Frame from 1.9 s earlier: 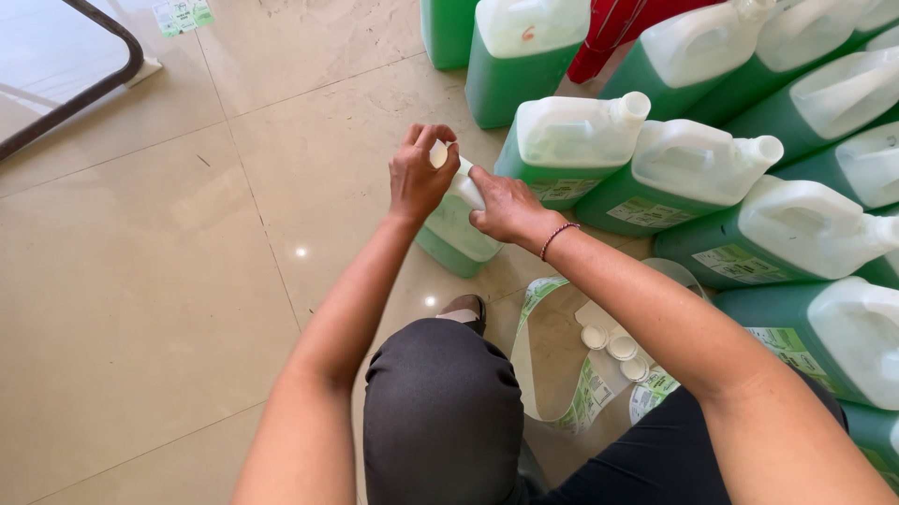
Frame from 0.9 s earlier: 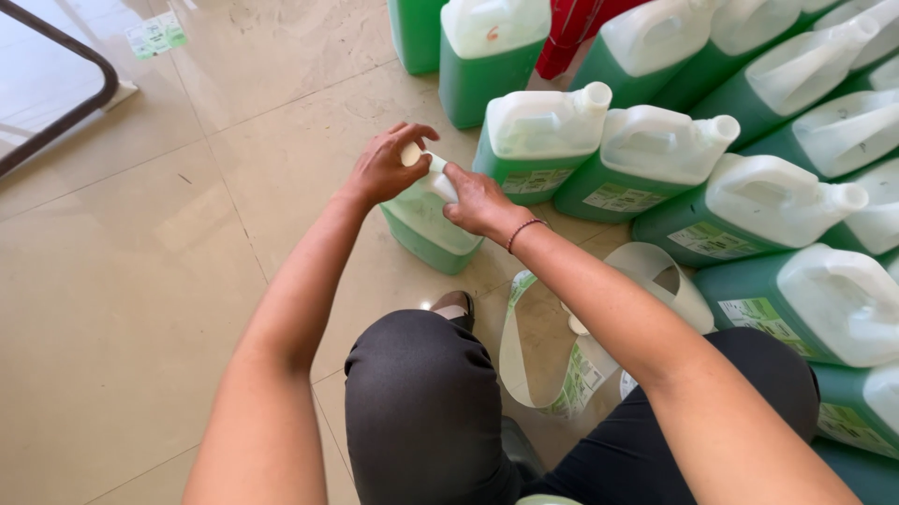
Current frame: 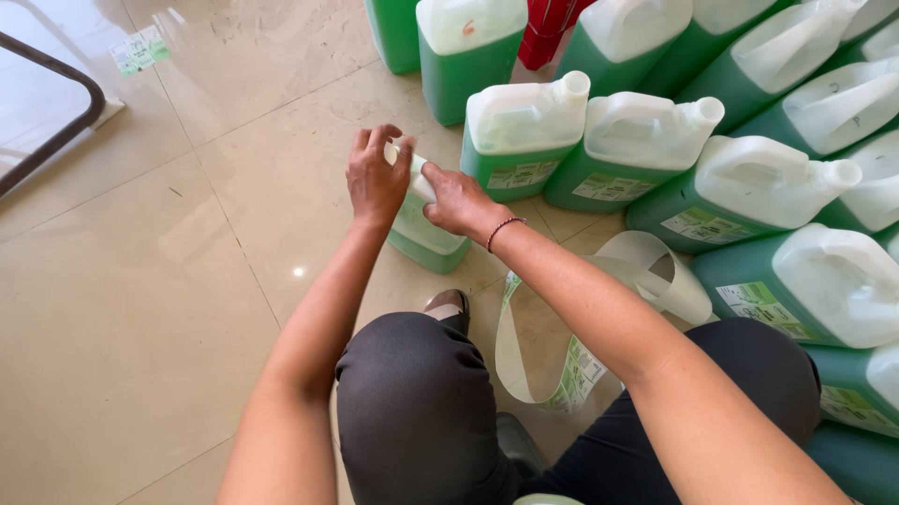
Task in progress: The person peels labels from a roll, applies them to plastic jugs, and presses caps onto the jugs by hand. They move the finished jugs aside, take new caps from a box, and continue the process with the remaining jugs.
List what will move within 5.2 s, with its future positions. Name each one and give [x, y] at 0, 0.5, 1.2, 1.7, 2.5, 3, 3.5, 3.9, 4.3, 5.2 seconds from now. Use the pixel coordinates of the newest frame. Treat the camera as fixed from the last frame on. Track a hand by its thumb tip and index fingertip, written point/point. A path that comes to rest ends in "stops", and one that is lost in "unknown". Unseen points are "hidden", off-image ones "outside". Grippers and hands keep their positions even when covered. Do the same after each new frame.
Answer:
plastic jug of green liquid: [423, 220] [419, 218] [420, 217] [422, 218] [416, 216] [419, 213] [387, 208] stops
white screw cap: [392, 151] [389, 153] [386, 149] [389, 150] [391, 152] [391, 152] [366, 157] stops
white screw cap: hidden hidden hidden hidden hidden hidden hidden hidden [591, 315] [581, 80]
left hand: [404, 136]/[399, 127] [400, 149]/[409, 132] [393, 137]/[401, 129] [399, 141]/[398, 133] [408, 150]/[422, 136] [422, 152]/[427, 146] [564, 300]/[571, 300] [563, 316]/[576, 312] [566, 323]/[578, 308] [549, 82]/[559, 58]
right hand: [432, 207]/[430, 181] [431, 207]/[427, 178] [432, 206]/[429, 180] [431, 205]/[431, 180] [434, 209]/[431, 183] [474, 201]/[491, 198] [590, 306]/[589, 296] [608, 320]/[599, 301] [601, 316]/[595, 310] [567, 97]/[579, 52]

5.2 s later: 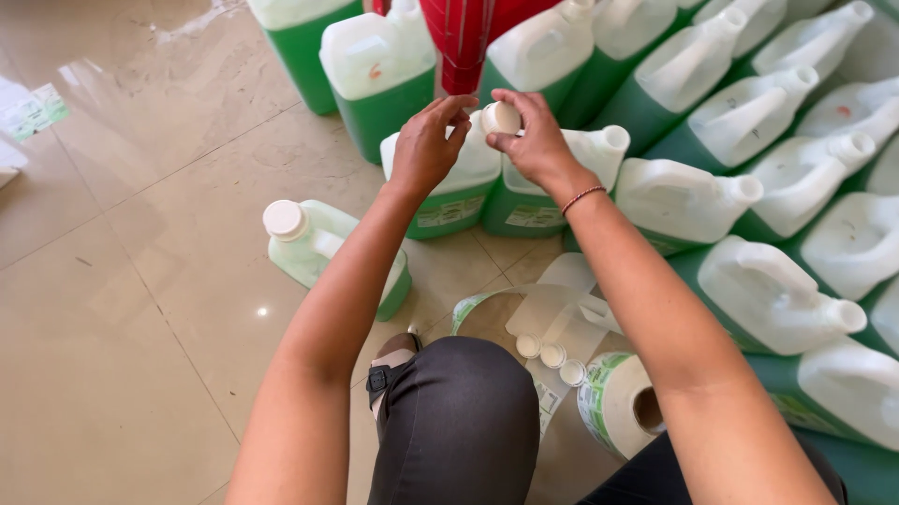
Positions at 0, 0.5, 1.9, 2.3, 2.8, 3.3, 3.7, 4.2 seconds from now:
plastic jug of green liquid with red mark: [447, 180] [441, 175] [440, 179] [440, 180] [440, 180] [441, 181] [444, 181] [448, 199]
white screw cap: [500, 119] [488, 111] [485, 123] [482, 123] [486, 121] [484, 125] [482, 126] [471, 136]
left hand: [466, 126]/[472, 102] [463, 148]/[465, 117] [452, 154]/[461, 119] [449, 155]/[461, 121] [443, 154]/[457, 128] [446, 153]/[463, 123] [453, 156]/[453, 128] [469, 190]/[447, 185]
right hand: [488, 137]/[494, 92] [482, 129]/[481, 89] [487, 144]/[481, 106] [465, 150]/[493, 105] [470, 126]/[506, 114] [475, 132]/[484, 107] [474, 138]/[479, 112] [454, 136]/[471, 115]

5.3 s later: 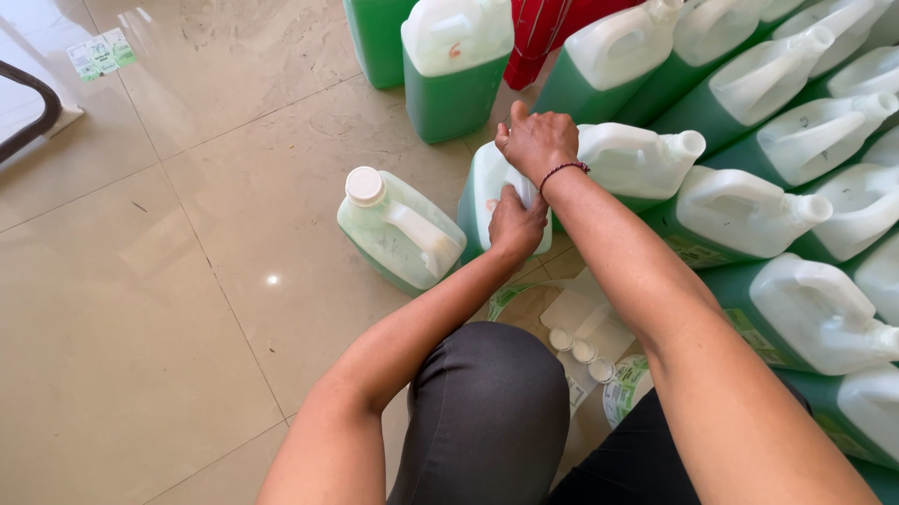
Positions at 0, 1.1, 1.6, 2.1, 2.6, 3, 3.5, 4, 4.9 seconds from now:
plastic jug of green liquid with red mark: [503, 208] [505, 221] [505, 212] [504, 214] [507, 212] [510, 214] [517, 215] [504, 213] [509, 227]
left hand: [547, 193]/[526, 204] [537, 147]/[525, 146] [487, 121]/[485, 125] [463, 135]/[458, 120] [487, 71]/[495, 66] [474, 147]/[459, 125] [506, 141]/[503, 128] [537, 131]/[537, 126] [535, 148]/[528, 144]
right hand: [502, 125]/[525, 122] [517, 163]/[518, 141] [502, 153]/[501, 127] [501, 153]/[508, 126] [506, 155]/[505, 136] [497, 155]/[513, 130] [516, 139]/[542, 125] [490, 199]/[533, 167] [500, 219]/[523, 182]

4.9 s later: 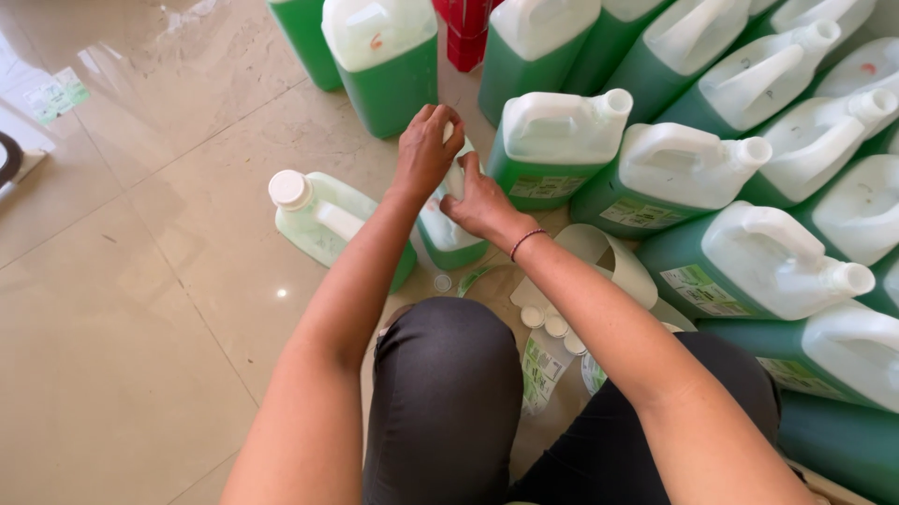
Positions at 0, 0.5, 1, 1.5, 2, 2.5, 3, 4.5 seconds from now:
plastic jug of green liquid: [336, 227] [336, 227] [336, 227] [336, 227] [336, 227] [336, 227] [336, 227] outside
plastic jug of green liquid with red mark: [452, 208] [449, 200] [450, 194] [444, 191] [442, 190] [444, 198] [439, 212] [89, 496]
white screw cap: [288, 187] [288, 187] [288, 187] [288, 187] [288, 187] [288, 187] [288, 187] outside
white screw cap: [447, 132] [437, 124] [441, 131] [439, 130] [437, 125] [441, 128] [450, 135] outside
left hand: [463, 122]/[456, 119] [451, 123]/[436, 90] [490, 186]/[420, 142] [500, 189]/[423, 143] [507, 184]/[424, 144] [511, 179]/[427, 148] [441, 220]/[437, 195] outside
right hand: [442, 200]/[462, 159] [439, 188]/[460, 150] [443, 150]/[440, 113] [430, 127]/[443, 102] [430, 121]/[445, 103] [428, 124]/[450, 106] [450, 178]/[482, 149] [133, 501]/[133, 469]

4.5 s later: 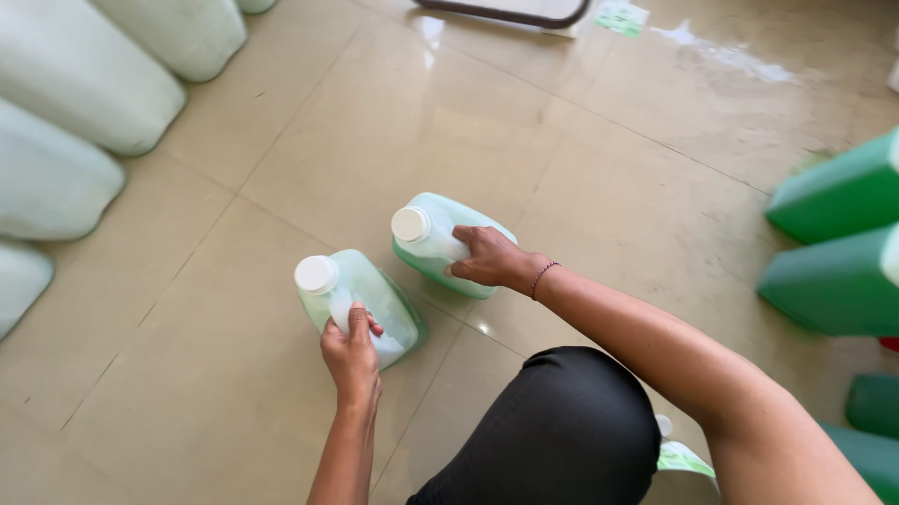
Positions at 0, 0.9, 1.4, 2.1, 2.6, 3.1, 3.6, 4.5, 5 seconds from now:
plastic jug of green liquid: [358, 309] [265, 316] [239, 328] [262, 315] [276, 298] [315, 313] [456, 310] hidden hidden
plastic jug of green liquid with red mark: [452, 245] [386, 255] [374, 261] [353, 247] [342, 229] [350, 240] hidden hidden hidden
white screw cap: [316, 274] [203, 279] [178, 295] [207, 276] [230, 263] [230, 275] hidden hidden hidden
white screw cap: [410, 224] [360, 199] [343, 206] [309, 201] [300, 185] [288, 197] hidden hidden hidden
left hand: [357, 305]/[366, 311] [266, 283]/[279, 295] [288, 299]/[219, 308] [349, 280]/[349, 223] [358, 269]/[348, 203] [344, 271]/[324, 209] [846, 348]/[897, 309] outside outside
right hand: [450, 271]/[461, 253] [397, 247]/[410, 214] [399, 274]/[409, 230] [375, 262]/[388, 232] [363, 241]/[379, 211] [498, 178]/[510, 177] outside outside outside

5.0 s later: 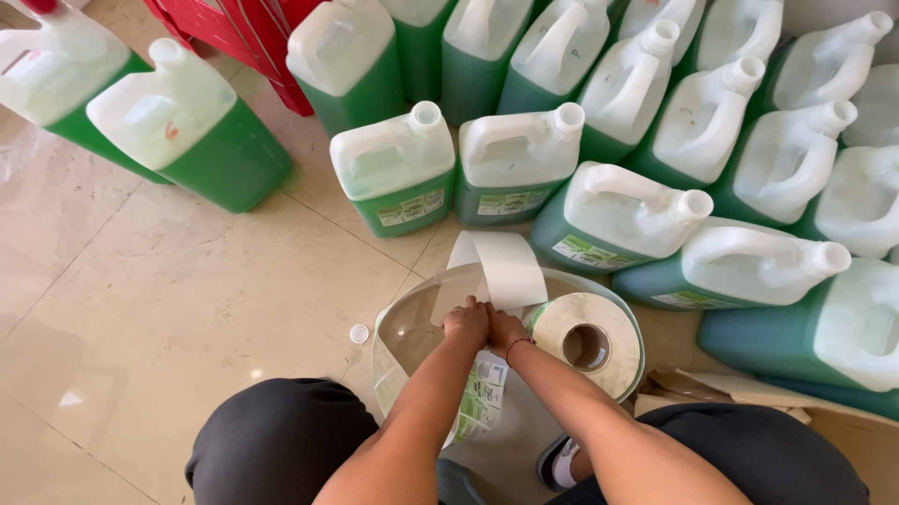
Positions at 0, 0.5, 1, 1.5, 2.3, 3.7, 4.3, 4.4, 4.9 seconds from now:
labeled plastic jug of green liquid: [395, 171] [395, 171] [395, 171] [397, 180] [405, 184] [403, 194] [402, 205] [402, 203] [412, 201]
white screw cap: [477, 317] [470, 293] [436, 113] [419, 115] [401, 125] stops
left hand: [480, 337]/[476, 307] [473, 274]/[468, 260] [450, 128]/[443, 86] [427, 138]/[420, 81] [396, 164]/[381, 140] [406, 177]/[386, 152] [401, 179]/[382, 164] [397, 181]/[382, 166] [421, 169]/[395, 155]
right hand: [483, 336]/[487, 312] [468, 282]/[468, 281] [454, 135]/[451, 103] [418, 131]/[410, 94] [377, 118]/[404, 92] [393, 135]/[415, 113] [385, 115]/[405, 114] [381, 115]/[404, 115] [388, 118]/[423, 112]

